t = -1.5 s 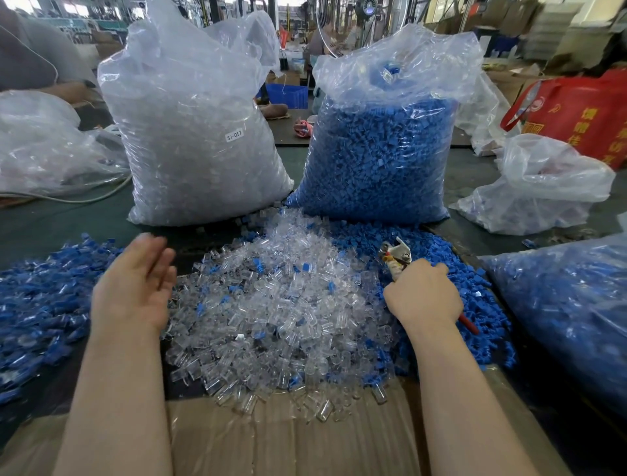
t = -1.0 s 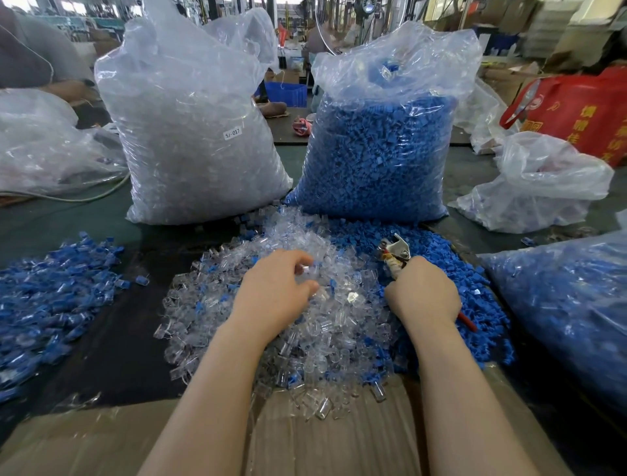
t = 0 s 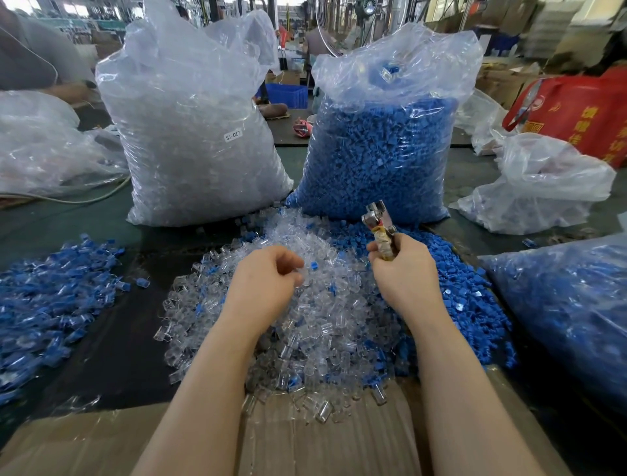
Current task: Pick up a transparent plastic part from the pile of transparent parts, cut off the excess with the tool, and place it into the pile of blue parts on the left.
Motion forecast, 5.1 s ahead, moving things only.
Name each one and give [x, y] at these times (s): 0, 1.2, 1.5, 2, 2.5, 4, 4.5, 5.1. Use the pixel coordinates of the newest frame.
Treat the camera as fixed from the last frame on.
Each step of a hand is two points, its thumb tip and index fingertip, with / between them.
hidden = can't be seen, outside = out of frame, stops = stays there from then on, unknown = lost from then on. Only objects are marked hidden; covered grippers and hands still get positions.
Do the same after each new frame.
metal pliers with taped handle: [383, 236] [349, 224] [351, 223] [348, 224] [350, 231] [336, 249] [387, 250] [410, 262]
small transparent plastic part: [297, 269] [315, 244] [324, 239] [322, 239] [314, 234] [292, 226] hidden hidden
left hand: [300, 271]/[303, 262] [310, 241]/[314, 240] [323, 243]/[324, 237] [326, 239]/[324, 238] [311, 237]/[310, 236] [283, 230]/[283, 226] unknown
right hand: [372, 248]/[368, 246] [326, 241]/[336, 236] [333, 238]/[344, 236] [333, 243]/[336, 236] [334, 250]/[337, 247] [335, 268]/[334, 270] [377, 258]/[394, 265] [405, 285]/[434, 277]

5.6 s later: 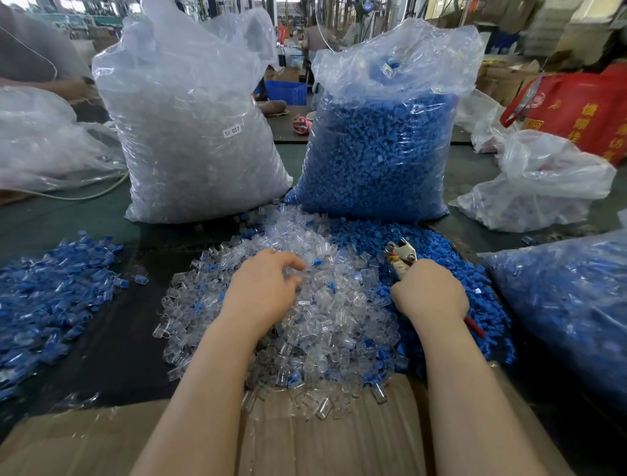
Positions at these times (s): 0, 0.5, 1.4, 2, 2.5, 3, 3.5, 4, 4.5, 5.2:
metal pliers with taped handle: [402, 262] [400, 247] [348, 224] [341, 226] [339, 241] [335, 247] [332, 247] [381, 240] [408, 260] [397, 261]
small transparent plastic part: hidden [303, 262] [320, 243] [316, 239] [310, 227] [310, 228] [308, 228] hidden hidden hidden
left hand: [300, 272]/[304, 262] [305, 260]/[304, 265] [320, 247]/[318, 243] [321, 239]/[317, 241] [306, 230]/[305, 228] stops
right hand: [402, 287]/[413, 287] [402, 264]/[411, 265] [331, 238]/[335, 237] [328, 244]/[321, 239] [327, 264]/[329, 261] [331, 267]/[326, 265] [329, 266]/[330, 267] [381, 258]/[389, 258] [403, 284]/[438, 271] [398, 284]/[410, 283]

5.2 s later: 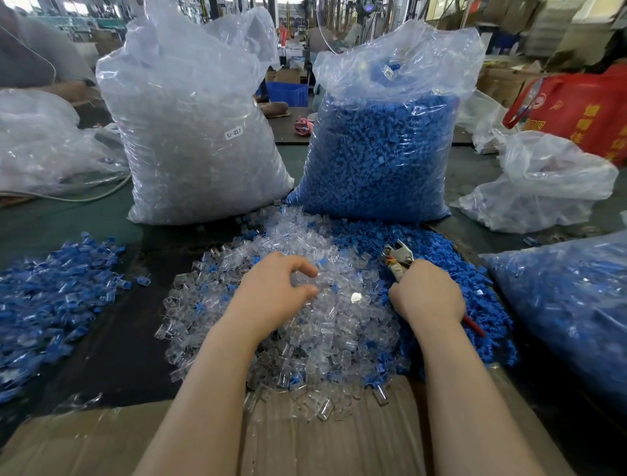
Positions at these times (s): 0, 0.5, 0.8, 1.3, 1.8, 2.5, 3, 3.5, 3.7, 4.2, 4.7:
metal pliers with taped handle: [398, 263] [399, 253] [392, 230] [368, 225] [367, 223] [371, 219] [364, 219] [356, 222] [355, 222] [351, 234] [342, 247]
small transparent plastic part: hidden [307, 276] [306, 249] [317, 250] [324, 243] [322, 233] [328, 234] [325, 231] [325, 231] [316, 226] [317, 230]
small blue plastic insert: hidden hidden hidden hidden [339, 239] [336, 231] [332, 229] [329, 228] [328, 227] [318, 225] hidden
left hand: [321, 285]/[319, 273] [319, 275]/[305, 283] [303, 248]/[304, 254] [312, 259]/[318, 249] [327, 254]/[323, 236] [317, 229]/[317, 239] [328, 234]/[326, 234] [328, 235]/[328, 231] [328, 233]/[326, 229] [313, 229]/[312, 228] [311, 231]/[312, 228]
right hand: [400, 285]/[411, 285] [401, 273]/[410, 277] [379, 239]/[388, 256] [348, 233]/[351, 239] [346, 233]/[346, 238] [344, 229]/[343, 229] [338, 227]/[341, 227] [333, 228]/[338, 232] [332, 231]/[335, 232] [337, 255]/[335, 251] [329, 268]/[331, 264]

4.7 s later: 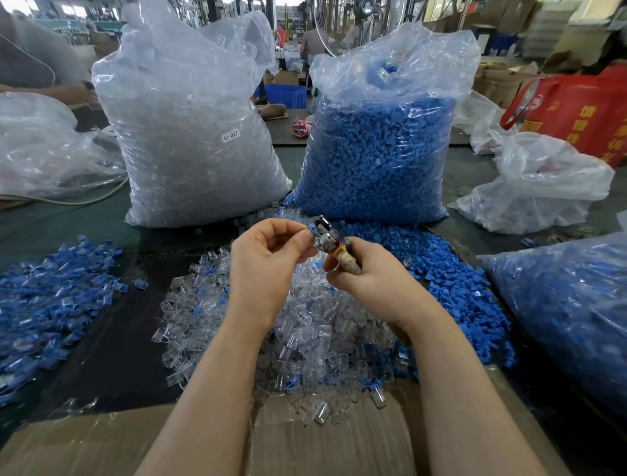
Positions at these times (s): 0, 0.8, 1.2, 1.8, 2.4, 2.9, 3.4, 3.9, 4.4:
metal pliers with taped handle: [339, 249] [337, 246] [402, 247] [408, 264] [378, 259] [383, 252] [382, 241] [370, 230] [361, 226]
small transparent plastic part: [313, 233] [295, 229] hidden hidden hidden hidden hidden hidden hidden
small transparent plastic part: hidden hidden hidden hidden hidden hidden [309, 266] [316, 257] [321, 245]
left hand: [308, 234]/[309, 231] [286, 230]/[288, 226] unknown
right hand: [326, 270]/[328, 267] [335, 264]/[333, 265] [396, 268]/[423, 258] [406, 291]/[439, 278] [377, 279]/[390, 280] [384, 268]/[389, 271] [379, 257]/[391, 249] [355, 248]/[358, 248] [337, 246]/[341, 243]

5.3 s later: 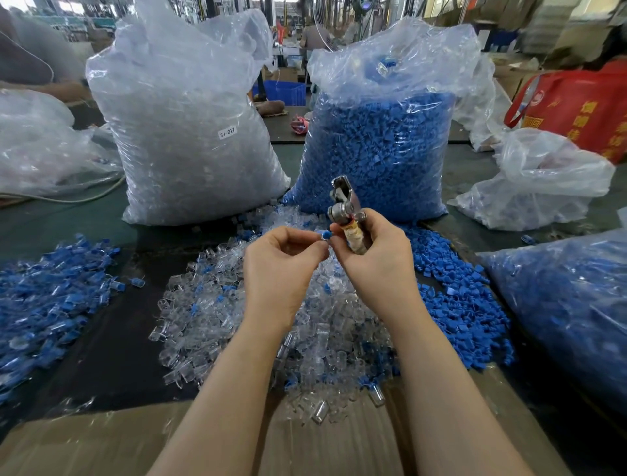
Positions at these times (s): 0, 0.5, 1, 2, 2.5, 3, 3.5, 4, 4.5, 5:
metal pliers with taped handle: [351, 224] [346, 223] [351, 228] [338, 249] [348, 244] [346, 245] [329, 248] [391, 241] [374, 258] [364, 246]
small transparent plastic part: [321, 238] [320, 240] [312, 231] [311, 229] hidden hidden hidden hidden hidden hidden
small blue plastic insert: [326, 235] [325, 236] [313, 228] [312, 225] hidden hidden hidden hidden hidden hidden
left hand: [325, 245]/[321, 241] [323, 244]/[319, 243] [310, 233]/[307, 235] [309, 234]/[308, 234] unknown
right hand: [331, 239]/[335, 232] [329, 240]/[334, 233] [335, 246]/[338, 246] [341, 268]/[336, 268] [347, 261]/[348, 262] [344, 260]/[350, 264] [330, 269]/[337, 259] [399, 273]/[429, 255] [385, 286]/[395, 288] [370, 275]/[371, 274]

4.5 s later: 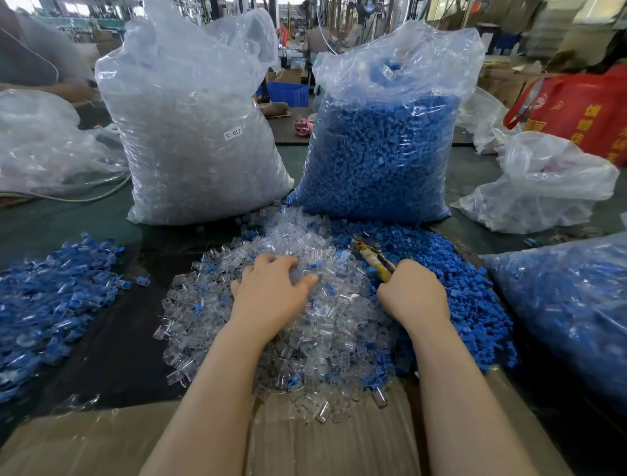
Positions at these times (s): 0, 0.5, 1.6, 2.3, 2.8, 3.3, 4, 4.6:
metal pliers with taped handle: [376, 259] [367, 247] [341, 263] [345, 256] [347, 254] [360, 237] [362, 241] [343, 263]
small transparent plastic part: hidden hidden hidden [333, 278] [320, 268] [309, 251] [294, 250] [298, 248]
left hand: [316, 272]/[297, 257] [329, 285]/[321, 257] [329, 284]/[321, 268] [344, 281]/[337, 267] [324, 272]/[320, 264] [306, 259]/[311, 246] [295, 259]/[296, 239] [298, 257]/[297, 239]
right hand: [387, 287]/[397, 289] [373, 276]/[373, 274] [345, 289]/[355, 283] [341, 280]/[349, 279] [346, 272]/[350, 278] [356, 256]/[361, 266] [368, 264]/[375, 264] [357, 284]/[356, 279]

